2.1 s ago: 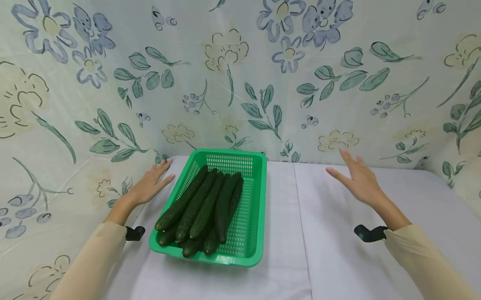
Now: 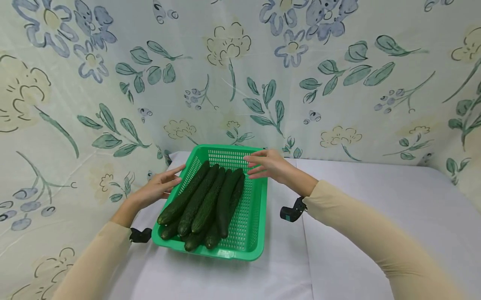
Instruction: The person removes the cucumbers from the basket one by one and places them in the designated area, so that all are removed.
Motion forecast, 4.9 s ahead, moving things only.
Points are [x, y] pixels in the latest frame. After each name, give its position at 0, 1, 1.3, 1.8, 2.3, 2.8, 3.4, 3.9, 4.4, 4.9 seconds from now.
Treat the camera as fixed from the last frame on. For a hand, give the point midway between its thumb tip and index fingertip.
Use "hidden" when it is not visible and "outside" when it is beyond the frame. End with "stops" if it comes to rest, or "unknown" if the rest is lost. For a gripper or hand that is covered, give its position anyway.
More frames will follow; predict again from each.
curved dark green cucumber: [224, 203] [224, 203] [224, 203] [224, 203] [224, 203] [225, 199] [239, 188] [263, 182] [277, 185] [285, 191]
right hand: [252, 157] [233, 171] [231, 173] [229, 177] [230, 178] [231, 170] [242, 154] [264, 146] [279, 151] [288, 159]

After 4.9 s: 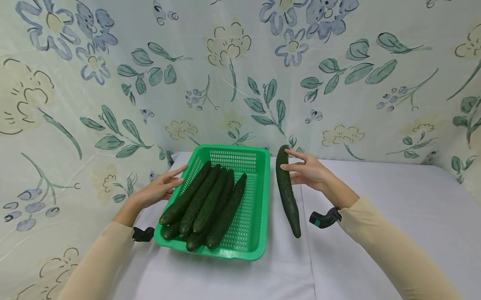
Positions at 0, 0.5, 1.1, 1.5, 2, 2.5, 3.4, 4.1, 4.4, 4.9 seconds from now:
curved dark green cucumber: [286, 191] [289, 202] [289, 210] [289, 212] stops
right hand: [289, 158] [291, 171] [290, 180] [290, 183] [290, 186] [291, 187] [289, 155] [251, 149] [235, 154] [221, 166]

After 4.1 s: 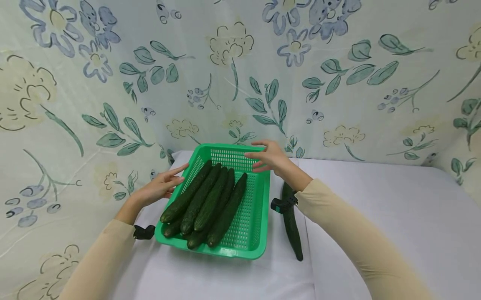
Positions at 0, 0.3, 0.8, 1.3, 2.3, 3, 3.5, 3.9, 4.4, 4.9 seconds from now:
slender bumpy green cucumber: [211, 199] [211, 199] [211, 199] [211, 199] [212, 199] [213, 199] [214, 199] [219, 190] [241, 175] [270, 173]
right hand: [252, 148] [236, 154] [222, 166] [220, 174] [217, 179] [220, 178] [221, 171] [226, 163] [247, 147] [274, 144]

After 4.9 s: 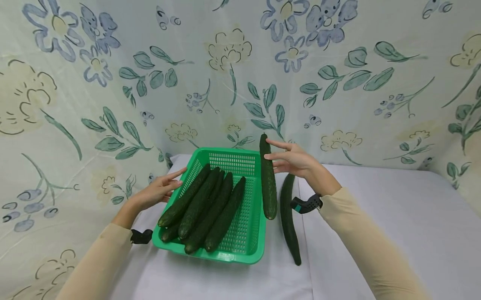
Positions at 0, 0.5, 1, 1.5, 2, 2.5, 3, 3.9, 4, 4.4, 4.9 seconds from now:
slender bumpy green cucumber: [268, 177] [287, 185] [300, 198] [309, 207] [311, 212] stops
right hand: [271, 148] [289, 156] [301, 169] [311, 180] [314, 186] [311, 188] [309, 189] [313, 186] [314, 183] [307, 163] [289, 152]

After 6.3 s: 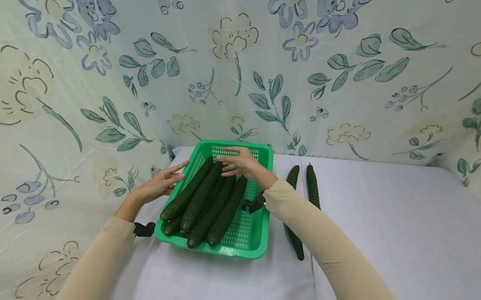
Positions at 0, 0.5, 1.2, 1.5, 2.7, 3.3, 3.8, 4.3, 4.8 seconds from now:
thick dark green cucumber: [200, 196] [200, 196] [200, 196] [200, 196] [201, 197] [201, 193] [208, 181] [229, 173] [251, 170]
right hand: [224, 152] [217, 163] [213, 171] [211, 172] [210, 173] [213, 167] [218, 155] [236, 146] [258, 143]

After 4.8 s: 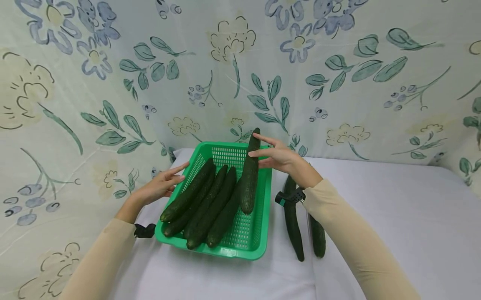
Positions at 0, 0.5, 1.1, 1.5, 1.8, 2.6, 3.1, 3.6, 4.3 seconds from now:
thick dark green cucumber: [250, 171] [272, 174] [298, 179] [313, 186] [323, 191] [336, 204] stops
right hand: [256, 144] [276, 148] [300, 152] [315, 160] [323, 164] [336, 179] [336, 182] [336, 184] [334, 185]

